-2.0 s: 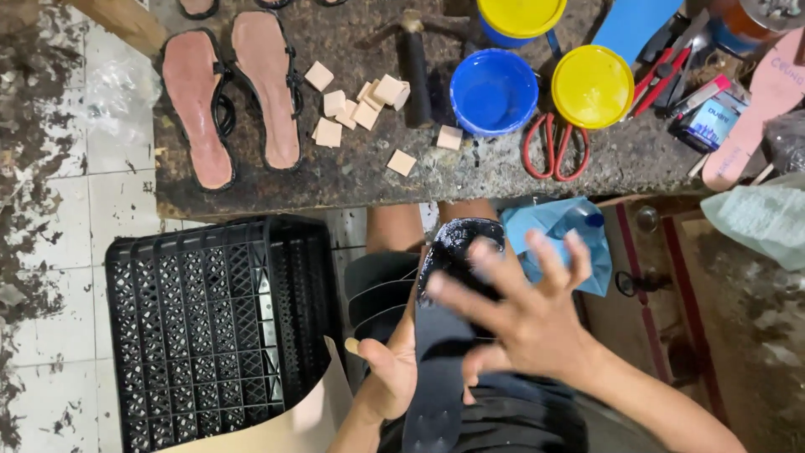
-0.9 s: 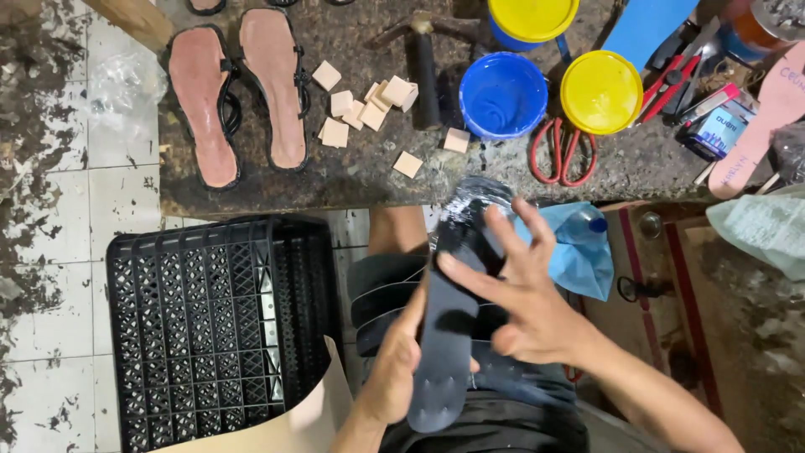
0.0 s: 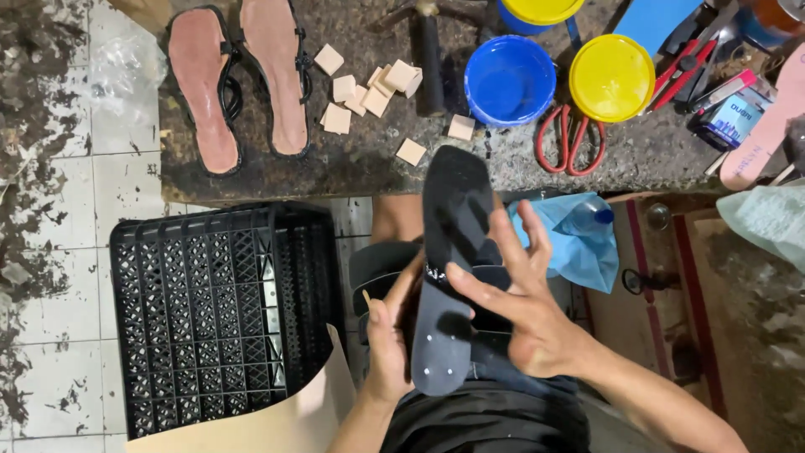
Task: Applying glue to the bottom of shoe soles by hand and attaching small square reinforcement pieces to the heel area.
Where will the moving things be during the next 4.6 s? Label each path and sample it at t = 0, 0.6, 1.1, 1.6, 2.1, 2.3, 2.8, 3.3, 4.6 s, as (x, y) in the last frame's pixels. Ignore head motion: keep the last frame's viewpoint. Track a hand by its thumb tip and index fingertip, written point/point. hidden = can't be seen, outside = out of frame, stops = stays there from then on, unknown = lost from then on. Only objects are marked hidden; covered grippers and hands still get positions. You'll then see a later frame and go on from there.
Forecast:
black shoe sole with block heel: (449, 272) (479, 283) (481, 272) (456, 256) (435, 235) (421, 238) (418, 228) (444, 236) (433, 366)
left hand: (372, 305)/(431, 249) (373, 324)/(462, 267) (368, 311)/(454, 261) (351, 288)/(433, 243) (349, 258)/(415, 218) (346, 263)/(403, 226) (339, 255)/(405, 215) (351, 267)/(430, 230) (377, 285)/(424, 240)
right hand: (518, 347)/(452, 275) (484, 395)/(452, 299) (466, 406)/(449, 290) (461, 442)/(424, 326) (460, 372)/(433, 297) (479, 137)/(494, 91) (516, 216)/(475, 202) (449, 409)/(412, 311) (447, 406)/(404, 297)

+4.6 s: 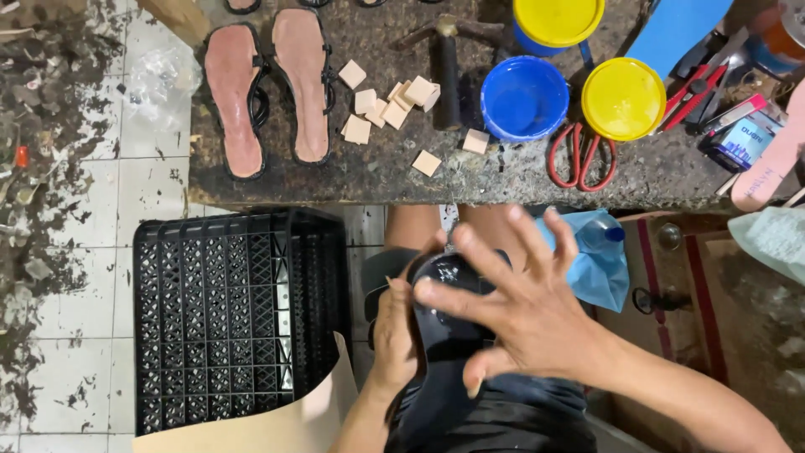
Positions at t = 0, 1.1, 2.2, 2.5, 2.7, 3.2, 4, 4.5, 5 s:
black shoe sole with block heel: (447, 359) (432, 347) (447, 321) (450, 322) (454, 327) (442, 323) (444, 301) (424, 277) (417, 251)
left hand: (394, 278)/(438, 239) (409, 248)/(448, 233) (430, 258)/(459, 238) (429, 261)/(456, 237) (433, 268)/(454, 239) (416, 269)/(425, 244) (411, 242)/(434, 209) (392, 223)/(412, 223) (391, 237)/(432, 205)
right hand: (460, 396)/(421, 290) (459, 358)/(435, 269) (473, 338)/(445, 267) (469, 365)/(448, 284) (478, 367)/(464, 266) (470, 393)/(453, 280) (454, 413)/(433, 313) (444, 340)/(462, 293) (528, 130)/(532, 121)

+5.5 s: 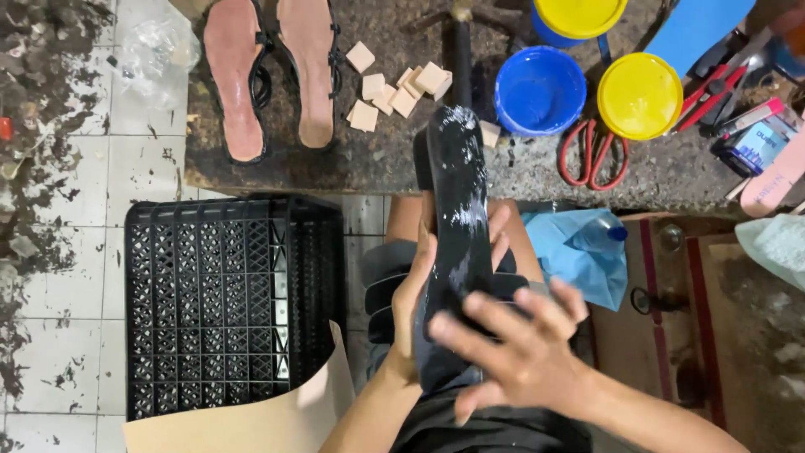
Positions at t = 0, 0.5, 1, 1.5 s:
black shoe sole with block heel: (458, 248) (478, 249) (468, 247) (467, 241)
left hand: (432, 238)/(471, 193) (452, 242)/(495, 203) (439, 225)/(499, 201) (441, 214)/(500, 196)
right hand: (459, 411)/(442, 312) (468, 395)/(454, 293) (470, 423)/(447, 325) (467, 447)/(430, 336)

